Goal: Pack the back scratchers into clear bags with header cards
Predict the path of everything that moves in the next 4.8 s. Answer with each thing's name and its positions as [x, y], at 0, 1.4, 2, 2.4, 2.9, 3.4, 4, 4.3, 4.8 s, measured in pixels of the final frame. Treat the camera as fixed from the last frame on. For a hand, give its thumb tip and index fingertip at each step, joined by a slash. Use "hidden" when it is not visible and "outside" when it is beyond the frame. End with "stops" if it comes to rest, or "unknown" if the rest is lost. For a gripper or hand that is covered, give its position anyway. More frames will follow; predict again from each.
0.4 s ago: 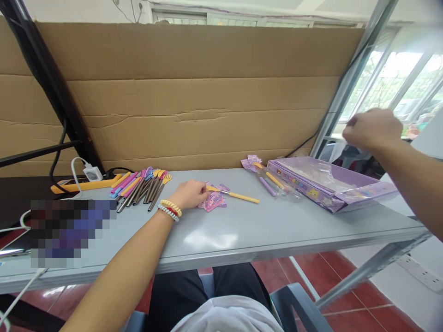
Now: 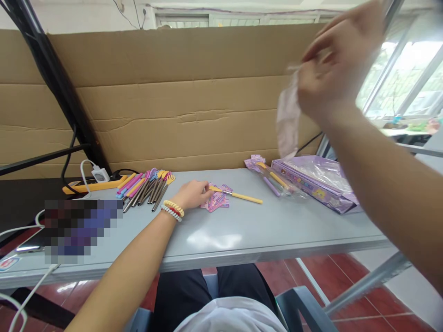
yellow back scratcher: [235, 195] [227, 191] [228, 192] [234, 194] [235, 184] [229, 190] [234, 181] [229, 187] [228, 188]
clear plastic bag: [288, 115] [213, 184] [210, 184] [189, 181] [202, 180] [191, 165] [193, 176] [192, 181] [190, 167]
left hand: [213, 191]/[208, 194] [215, 184]/[212, 174] [211, 194]/[217, 195] [205, 191]/[208, 192] [201, 180]/[205, 186] [190, 169]/[178, 156] [193, 177]/[183, 173] [196, 184]/[196, 184] [191, 168]/[191, 167]
right hand: [311, 64]/[297, 60] [234, 198]/[231, 201] [233, 194]/[229, 197] [235, 194]/[238, 193] [234, 187]/[238, 190] [229, 194]/[234, 194] [232, 183]/[236, 187] [228, 189]/[232, 193] [227, 193]/[234, 195]

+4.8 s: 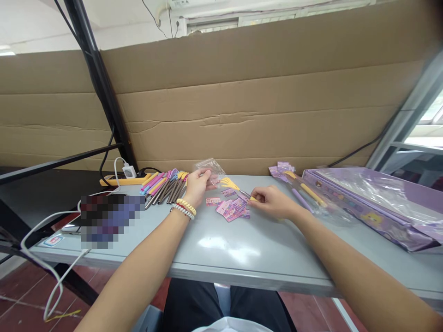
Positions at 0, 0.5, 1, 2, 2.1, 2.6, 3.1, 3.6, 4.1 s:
yellow back scratcher: [250, 196] [253, 192] [251, 191] [237, 180] [237, 180] [229, 181] [224, 181] [221, 176] [222, 176]
clear plastic bag: [210, 171] [214, 172] [220, 175] [210, 169] [212, 169] [199, 163] [204, 167] [213, 167] [218, 173]
left hand: [211, 171]/[211, 171] [220, 171]/[218, 174] [229, 178]/[223, 175] [226, 179]/[219, 174] [233, 184]/[225, 178] [230, 177]/[228, 182] [226, 175]/[222, 180] [242, 191]/[237, 195] [243, 193]/[239, 199]
right hand: [248, 202]/[256, 205] [249, 197]/[254, 199] [249, 196]/[255, 199] [247, 192]/[251, 197] [245, 191]/[249, 190] [243, 194]/[245, 185] [248, 206]/[246, 190] [241, 208]/[242, 198] [241, 205]/[243, 192]

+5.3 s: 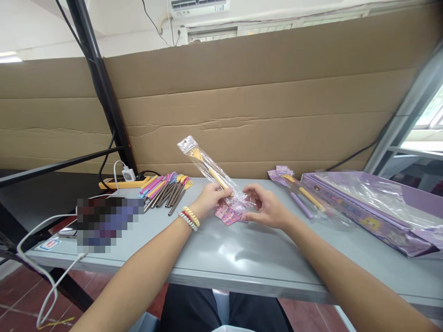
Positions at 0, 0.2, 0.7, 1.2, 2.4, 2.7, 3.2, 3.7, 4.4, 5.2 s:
yellow back scratcher: [210, 171] [208, 172] [224, 176] [226, 176] [233, 185] [236, 187] [236, 181] [224, 168] [232, 172] [238, 183]
clear plastic bag: [210, 171] [207, 171] [217, 168] [219, 164] [231, 174] [234, 178] [234, 169] [223, 161] [235, 164] [241, 178]
left hand: [236, 190]/[231, 195] [233, 188]/[227, 192] [245, 206]/[242, 204] [245, 210]/[247, 204] [241, 216]/[240, 215] [241, 219]/[242, 218] [248, 218]/[248, 206] [234, 194]/[230, 184] [230, 198]/[230, 188] [225, 202]/[229, 202]
right hand: [239, 218]/[242, 194] [239, 209]/[240, 204] [240, 204]/[241, 206] [239, 206]/[247, 205] [236, 213]/[251, 223] [237, 216]/[257, 220] [239, 209]/[254, 219] [243, 201]/[258, 210] [244, 200]/[259, 209] [268, 186]/[278, 196]

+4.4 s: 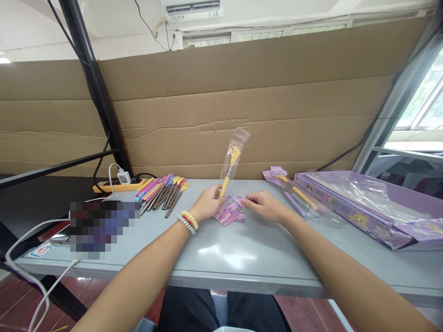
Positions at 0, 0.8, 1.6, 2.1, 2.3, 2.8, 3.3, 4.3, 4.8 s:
yellow back scratcher: [228, 173] [234, 184] [236, 192] [233, 187] [234, 191] [224, 200] [218, 192] [220, 197] [221, 199]
clear plastic bag: [230, 165] [237, 179] [239, 188] [237, 183] [239, 188] [230, 198] [225, 189] [225, 195] [226, 198]
purple header card: hidden hidden hidden hidden hidden hidden hidden [258, 204] [252, 193]
left hand: [226, 199]/[227, 189] [222, 203]/[226, 203] [219, 206]/[222, 207] [219, 202]/[222, 203] [220, 205]/[218, 207] [209, 208]/[204, 210] [206, 204]/[199, 205] [207, 207]/[201, 209] [207, 207]/[201, 210]
right hand: [240, 201]/[255, 209] [263, 186]/[273, 195] [331, 190]/[329, 188] [315, 183]/[317, 183] [286, 179]/[287, 177] [270, 191]/[270, 192] [246, 204]/[241, 198] [262, 204]/[259, 200] [258, 197]/[261, 199]

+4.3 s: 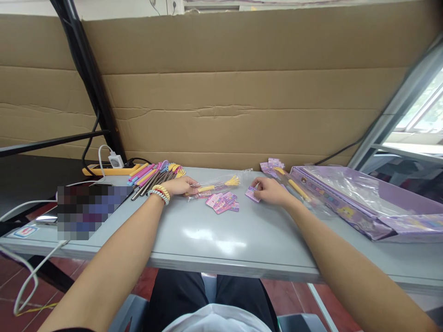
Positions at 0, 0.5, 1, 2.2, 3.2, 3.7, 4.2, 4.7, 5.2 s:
purple header card: [252, 195] [248, 184] [255, 183] [256, 182] [258, 179] [254, 183] stops
right hand: [257, 195]/[253, 191] [253, 188]/[256, 190] [258, 187]/[260, 190] [259, 184]/[259, 179] [259, 182]/[263, 179] [253, 184]/[259, 182] [260, 184]/[257, 182] [258, 183]/[257, 181] [260, 184]/[258, 185]

